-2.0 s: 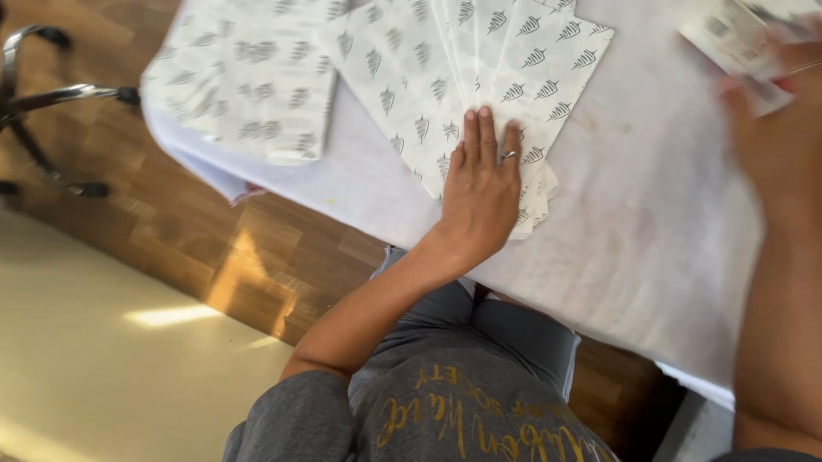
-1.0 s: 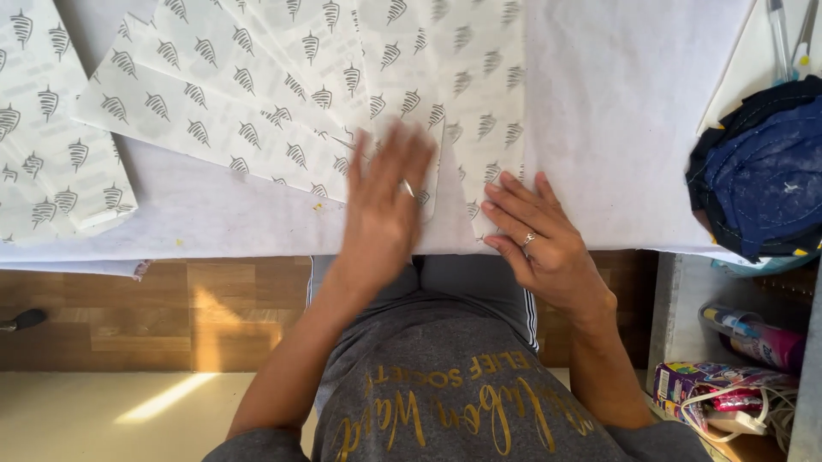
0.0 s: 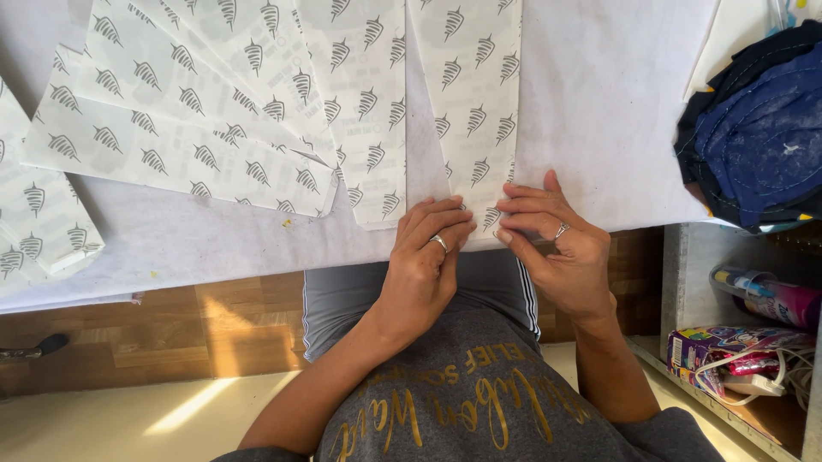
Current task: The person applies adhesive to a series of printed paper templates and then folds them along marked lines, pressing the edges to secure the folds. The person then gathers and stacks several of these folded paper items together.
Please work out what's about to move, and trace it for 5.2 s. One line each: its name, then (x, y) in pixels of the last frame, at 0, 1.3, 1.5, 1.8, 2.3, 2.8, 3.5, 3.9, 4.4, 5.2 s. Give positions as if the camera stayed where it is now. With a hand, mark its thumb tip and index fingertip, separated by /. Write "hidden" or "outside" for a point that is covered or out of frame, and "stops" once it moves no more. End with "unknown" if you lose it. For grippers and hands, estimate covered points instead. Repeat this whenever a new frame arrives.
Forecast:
leaf-printed tapered paper template: (473, 90) (458, 101) (458, 101) (458, 101) (473, 85) (485, 78) (673, 61) stops
leaf-printed tapered paper template: (362, 83) (362, 83) (362, 83) (362, 83) (362, 83) (362, 83) (503, 81) (514, 83) (511, 76) (522, 66)
leaf-printed tapered paper template: (263, 64) (263, 64) (263, 64) (263, 64) (263, 64) (263, 64) (331, 75) (354, 68) stops
left hand: (463, 233)/(475, 226) (196, 256)/(200, 234) (194, 263)/(212, 250) (329, 281)/(326, 261) (493, 228)/(495, 198) (476, 233)/(489, 205) (487, 204)/(491, 181) (512, 247)/(508, 223) (519, 236)/(511, 225) (506, 218)/(522, 194)
right hand: (496, 226)/(502, 225) (629, 217)/(635, 202) (630, 216)/(639, 194) (615, 224)/(621, 220) (500, 227)/(505, 209) (525, 216)/(511, 203) (559, 209)/(559, 190) (505, 238)/(512, 219) (522, 228)/(524, 224) (552, 215)/(547, 208)

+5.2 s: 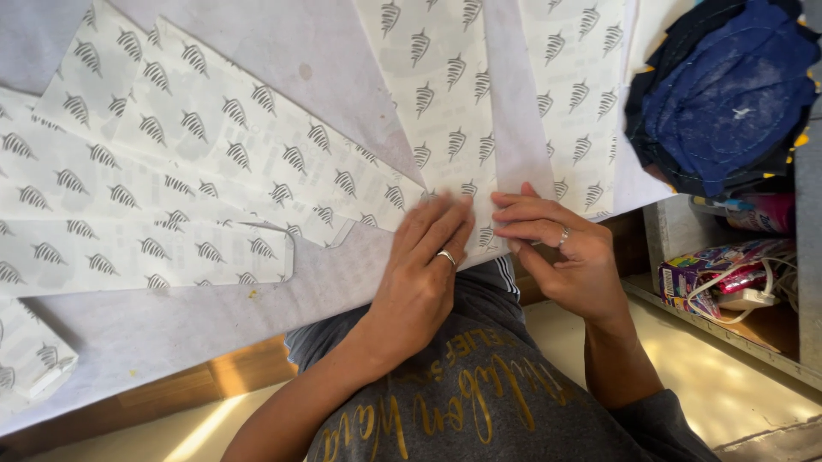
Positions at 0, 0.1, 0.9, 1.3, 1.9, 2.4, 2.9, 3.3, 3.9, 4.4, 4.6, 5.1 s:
leaf-printed tapered paper template: (439, 96) (438, 91) (506, 96) stops
leaf-printed tapered paper template: (270, 135) (270, 135) (270, 133) (380, 79) (414, 94) (419, 107) (418, 108) (419, 108) (424, 109) (437, 119) stops
leaf-printed tapered paper template: (154, 141) (154, 141) (154, 141) (154, 141) (154, 141) (154, 141) (154, 141) (154, 141) (186, 141) (343, 122) (358, 122) (367, 126)
left hand: (461, 245)/(471, 219) (465, 245)/(476, 211) (445, 222)/(452, 208) (447, 214)/(461, 177) (465, 241)/(497, 201) (473, 264)/(469, 247) (475, 260)/(468, 250) (473, 249)/(467, 243) (339, 226)/(331, 195) (415, 259)/(421, 224) (419, 259)/(427, 223) (425, 281)/(419, 265)
right hand: (507, 233)/(498, 229) (536, 221)/(533, 207) (569, 211)/(569, 194) (526, 219)/(528, 202) (528, 216)/(528, 200) (485, 255)/(487, 239) (485, 254)/(484, 247) (481, 243)/(488, 242) (487, 243)/(473, 234) (490, 244)/(467, 227) (492, 244)/(466, 228) (431, 275)/(425, 264)

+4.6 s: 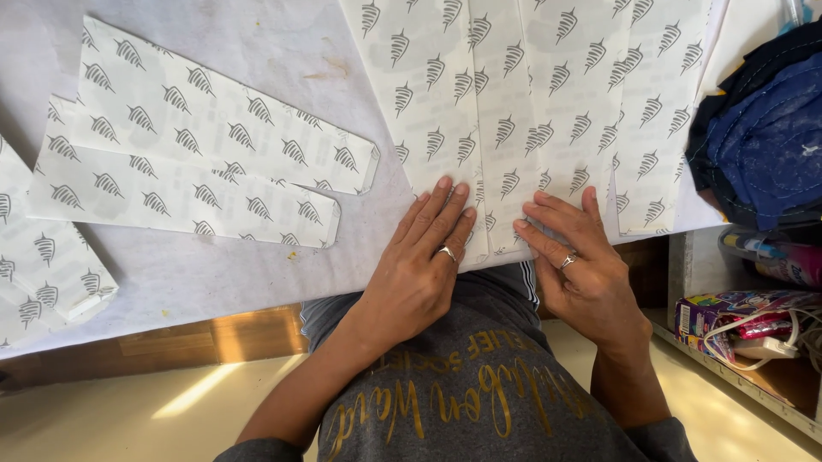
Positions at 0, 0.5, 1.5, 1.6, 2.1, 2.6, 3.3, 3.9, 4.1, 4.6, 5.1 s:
leaf-printed tapered paper template: (426, 103) (433, 108) (439, 114) stops
leaf-printed tapered paper template: (218, 115) (218, 115) (200, 131) (195, 121) (319, 121) (333, 135) (340, 138) (348, 141) stops
leaf-printed tapered paper template: (173, 193) (173, 193) (173, 193) (173, 193) (173, 193) (173, 193) (173, 193) (173, 193) (175, 172) (277, 143) (289, 143)
left hand: (461, 247)/(477, 212) (463, 269)/(461, 252) (360, 185)/(344, 155) (355, 181)/(331, 159) (416, 259)/(415, 238) (403, 273)/(404, 252) (390, 275)/(387, 274) (309, 245)/(292, 225) (311, 232)/(273, 203) (300, 265)/(321, 229) (305, 272)/(319, 247)
right hand: (534, 244)/(514, 223) (470, 265)/(468, 252) (477, 251)/(465, 241) (477, 252)/(463, 241) (477, 254)/(459, 237) (467, 259)/(448, 242) (400, 271)/(408, 270) (412, 267)/(399, 264) (414, 269)/(391, 261) (409, 267)/(383, 257) (402, 268)/(381, 259)

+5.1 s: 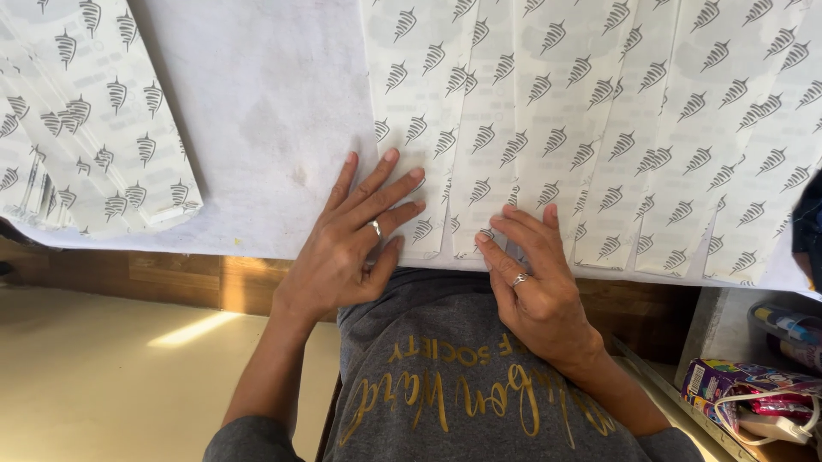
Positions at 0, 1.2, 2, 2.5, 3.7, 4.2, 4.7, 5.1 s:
leaf-printed tapered paper template: (417, 103) (412, 109) (414, 107) (405, 116) stops
leaf-printed tapered paper template: hidden hidden hidden (345, 84) (338, 114) stops
leaf-printed tapered paper template: hidden hidden hidden (191, 117) (197, 130) (265, 115) (289, 117) (286, 118)
left hand: (400, 233)/(424, 211) (403, 253)/(403, 248) (212, 193)/(213, 160) (343, 212)/(339, 169) (259, 210)/(248, 180) (265, 218)/(257, 197) (285, 224)/(279, 202) (279, 236)/(276, 203)
right hand: (489, 253)/(478, 239) (417, 251)/(421, 251) (420, 250)/(418, 244) (422, 251)/(409, 235) (351, 267)/(341, 242) (352, 267)/(343, 245) (343, 270)/(337, 243) (312, 272)/(305, 240)

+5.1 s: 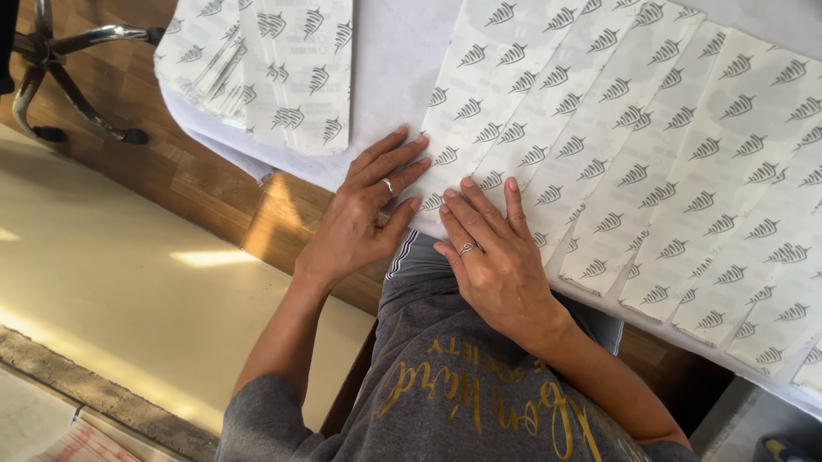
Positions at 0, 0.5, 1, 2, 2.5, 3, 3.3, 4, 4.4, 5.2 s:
leaf-printed tapered paper template: hidden (346, 52) (403, 64) (404, 72) (406, 70) (402, 68) (408, 68) stops
stack of leaf-printed paper templates: (263, 51) (263, 51) (263, 51) (263, 51) (263, 51) (277, 51) (275, 50) (286, 47) (242, 55) (242, 55)
left hand: (421, 197)/(434, 165) (371, 142)/(361, 106) (363, 165)/(371, 137) (363, 191)/(364, 177) (345, 168)/(358, 161) (340, 61)/(258, 21) (273, 29)/(251, 29) (307, 22)/(282, 27) (327, 91)/(324, 90) (308, 171)/(306, 155)
right hand: (434, 241)/(441, 209) (434, 240)/(440, 208) (429, 237)/(441, 205) (369, 195)/(380, 190) (380, 188)/(385, 189) (384, 187)/(385, 195) (383, 188)/(387, 194) (384, 187)/(380, 190) (383, 188)/(374, 180) (316, 180)/(329, 174)

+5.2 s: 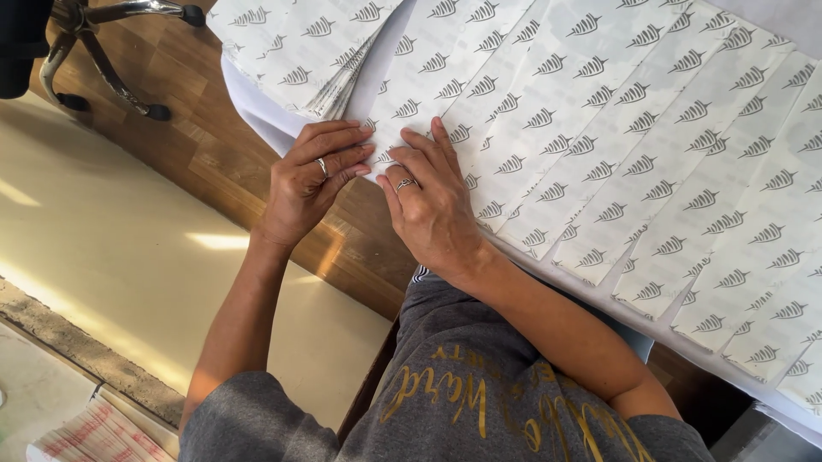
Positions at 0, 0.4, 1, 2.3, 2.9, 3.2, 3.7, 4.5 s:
left hand: (372, 164)/(372, 148) (372, 145)/(370, 137) (370, 136)/(376, 132) outside outside outside outside outside
right hand: (377, 174)/(390, 169) (385, 162)/(393, 168) (391, 167)/(400, 171) outside outside outside outside outside

